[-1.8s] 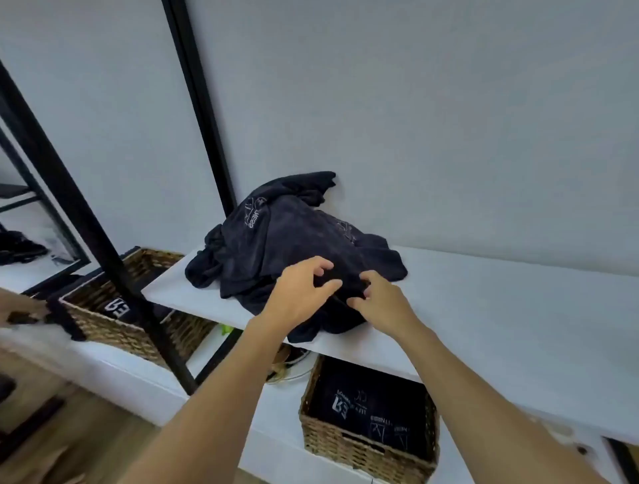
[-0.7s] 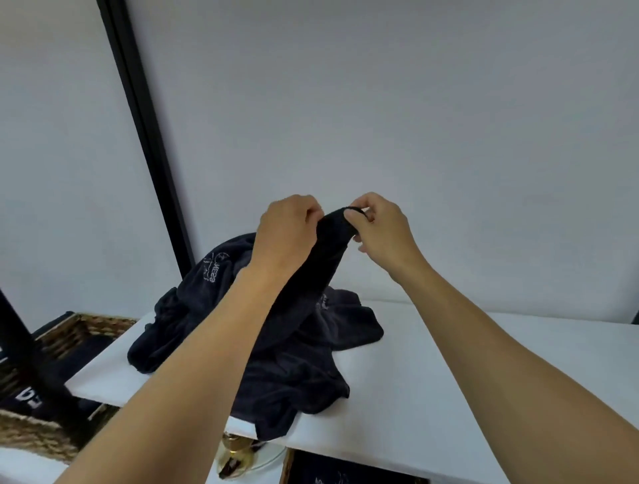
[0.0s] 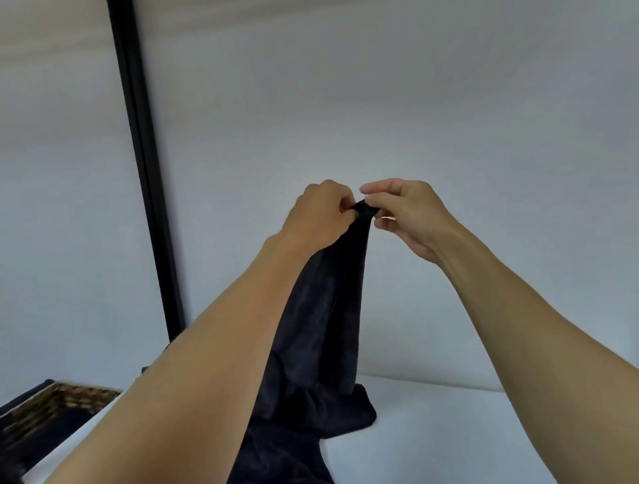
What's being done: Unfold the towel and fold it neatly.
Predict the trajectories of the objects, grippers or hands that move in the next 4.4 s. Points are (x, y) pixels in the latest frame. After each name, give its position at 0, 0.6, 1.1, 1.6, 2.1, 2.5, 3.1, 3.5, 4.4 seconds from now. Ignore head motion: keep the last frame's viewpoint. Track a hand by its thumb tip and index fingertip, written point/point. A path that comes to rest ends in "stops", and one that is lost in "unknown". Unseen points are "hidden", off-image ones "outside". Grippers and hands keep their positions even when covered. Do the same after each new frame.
navy towel with white logo: (319, 314) (531, 316) (460, 309) (488, 336) (512, 338) (481, 313) (501, 206) (532, 204) (551, 285)
left hand: (355, 209)/(356, 211) (438, 137)/(448, 138) (370, 205)/(373, 205) (512, 233)/(503, 225) (541, 218)/(532, 212) (458, 172)/(443, 198) (414, 65)/(414, 59) (419, 47)/(419, 42) (394, 70)/(391, 93)
right hand: (369, 201)/(362, 194) (517, 179)/(519, 190) (586, 250)/(574, 249) (486, 212)/(496, 210) (524, 214)/(511, 203) (570, 298)/(557, 291) outside outside outside

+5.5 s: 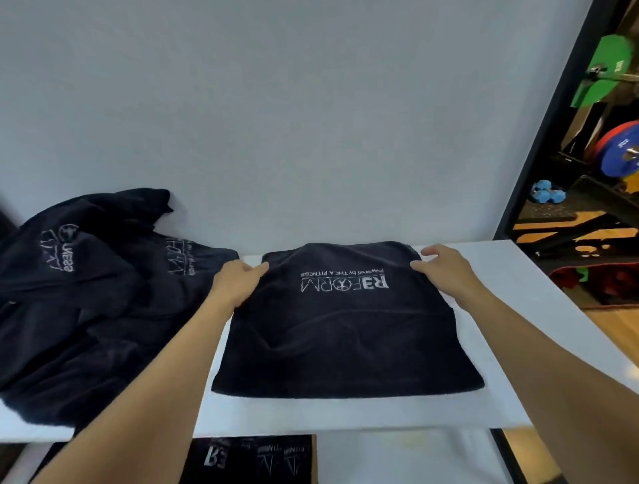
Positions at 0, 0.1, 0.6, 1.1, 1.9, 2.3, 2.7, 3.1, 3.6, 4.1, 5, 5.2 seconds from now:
navy towel with white logo: (346, 321) (346, 321) (336, 340) (325, 327) (315, 261) (299, 228) (342, 246) (335, 139) (338, 362) (345, 323) (362, 318) (377, 324)
left hand: (265, 262)/(253, 278) (260, 284)/(251, 294) (237, 418)/(222, 416) (190, 316)/(173, 330) outside outside (93, 57)/(71, 1) outside (176, 315)/(196, 311) (241, 278)/(242, 273) (261, 324)/(283, 306) (345, 349)/(346, 324)
right hand: (412, 262)/(421, 253) (420, 276)/(430, 267) (460, 387)/(465, 374) (474, 283)/(475, 287) outside outside outside outside (536, 297)/(532, 283) (444, 263)/(447, 258) (422, 294)/(427, 289) (455, 332)/(457, 329)

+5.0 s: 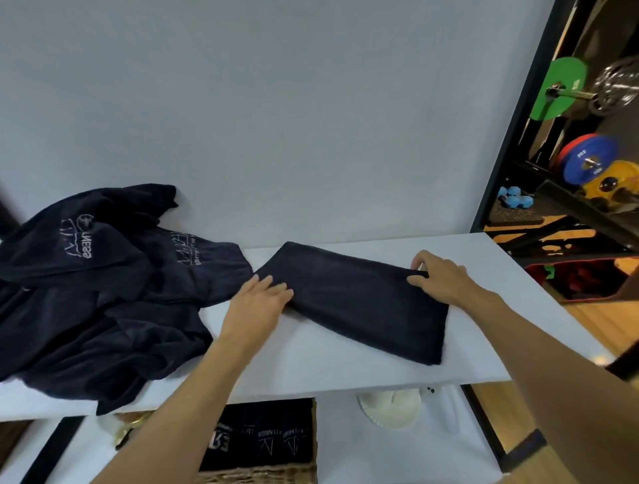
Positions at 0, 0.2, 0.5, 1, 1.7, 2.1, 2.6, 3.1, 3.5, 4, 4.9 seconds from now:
navy towel with white logo: (359, 299) (373, 310) (383, 348) (378, 357) (388, 326) (398, 318) (407, 295) (389, 266) (380, 251) (373, 236) (360, 222)
left hand: (268, 306)/(287, 291) (347, 322)/(347, 302) (337, 410)/(361, 396) (337, 340)/(343, 337) (332, 325)/(324, 327) (341, 348)/(345, 337) (338, 301)/(337, 304) (341, 288)/(327, 297) (348, 284)/(341, 268) (355, 261)/(349, 247) (350, 242)/(352, 232)
right hand: (411, 277)/(415, 273) (440, 307)/(442, 305) (439, 353)/(447, 353) (435, 365)/(418, 350) (413, 371)/(410, 350) (411, 329)/(399, 331) (403, 324)/(397, 305) (390, 298)/(382, 280) (380, 266)/(378, 264) (374, 252)/(372, 250) (370, 250)/(366, 232)

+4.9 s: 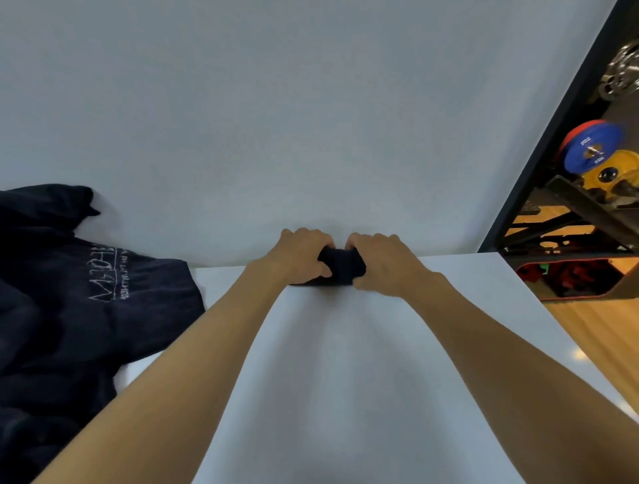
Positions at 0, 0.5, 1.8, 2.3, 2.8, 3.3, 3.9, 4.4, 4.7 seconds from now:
navy towel with white logo: (339, 266) (358, 275) (491, 261) stops
navy towel with white logo: (120, 299) (120, 299) (120, 299) (120, 295) (47, 250) outside (45, 231) (106, 320) (125, 312)
left hand: (329, 268)/(334, 252) (365, 272)/(339, 254) (368, 280)/(366, 287) (126, 335)/(134, 330) (7, 151)/(43, 153) outside unknown
right hand: (355, 279)/(351, 253) (361, 265)/(363, 252) (362, 236)/(349, 227) (174, 330)/(161, 327) (67, 127)/(72, 133) (88, 120)/(91, 137) outside (244, 336)/(244, 319) (244, 308)/(258, 308)

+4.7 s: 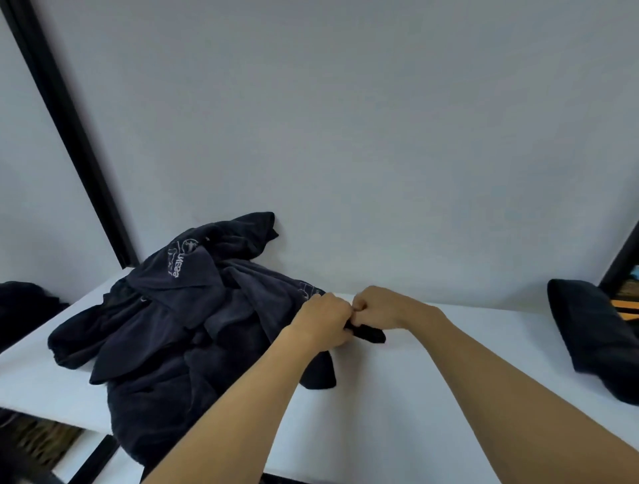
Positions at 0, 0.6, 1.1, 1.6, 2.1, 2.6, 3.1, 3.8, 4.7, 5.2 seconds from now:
navy towel with white logo: (285, 304) (260, 162) (314, 64) (434, 90) (438, 24) (513, 353) (393, 444) (395, 378) (428, 470) outside
left hand: (350, 325)/(345, 319) outside outside outside outside outside (302, 330)/(298, 341) (318, 289)/(312, 299) (255, 375)/(259, 373) (231, 217)/(227, 193)
right hand: (357, 322)/(367, 325) (312, 134)/(307, 129) outside outside outside unknown

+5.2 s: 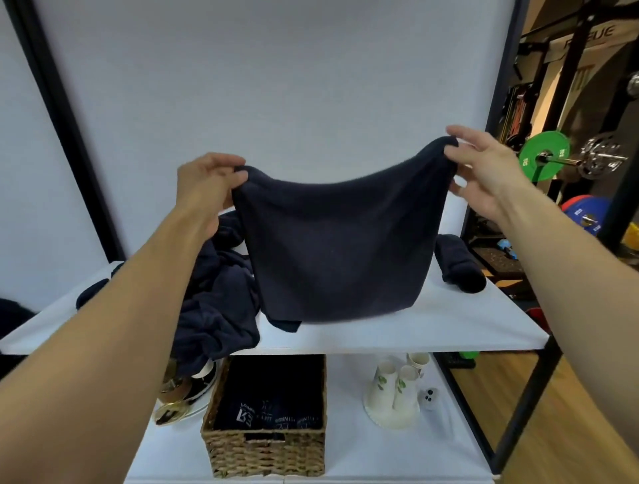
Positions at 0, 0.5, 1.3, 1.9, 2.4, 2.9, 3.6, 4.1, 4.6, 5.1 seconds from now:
navy towel with white logo: (341, 245) (357, 236) (348, 192) (354, 304) (353, 289) (352, 296) stops
left hand: (245, 176)/(245, 164) (249, 154)/(251, 132) (259, 112)/(266, 106) (264, 300)/(275, 296) (287, 255)/(291, 250) (322, 280)/(314, 270) (357, 378)/(359, 347) (324, 330)/(334, 327) (317, 315)/(317, 308) (322, 328)/(322, 321)
right hand: (446, 152)/(445, 128) (463, 115)/(462, 95) (439, 108)/(443, 102) (448, 301)/(452, 297) (411, 258)/(414, 256) (379, 274)/(379, 270) (389, 322)/(394, 316) (374, 367)/(371, 342) (384, 321)/(377, 314) (376, 326)/(377, 325)

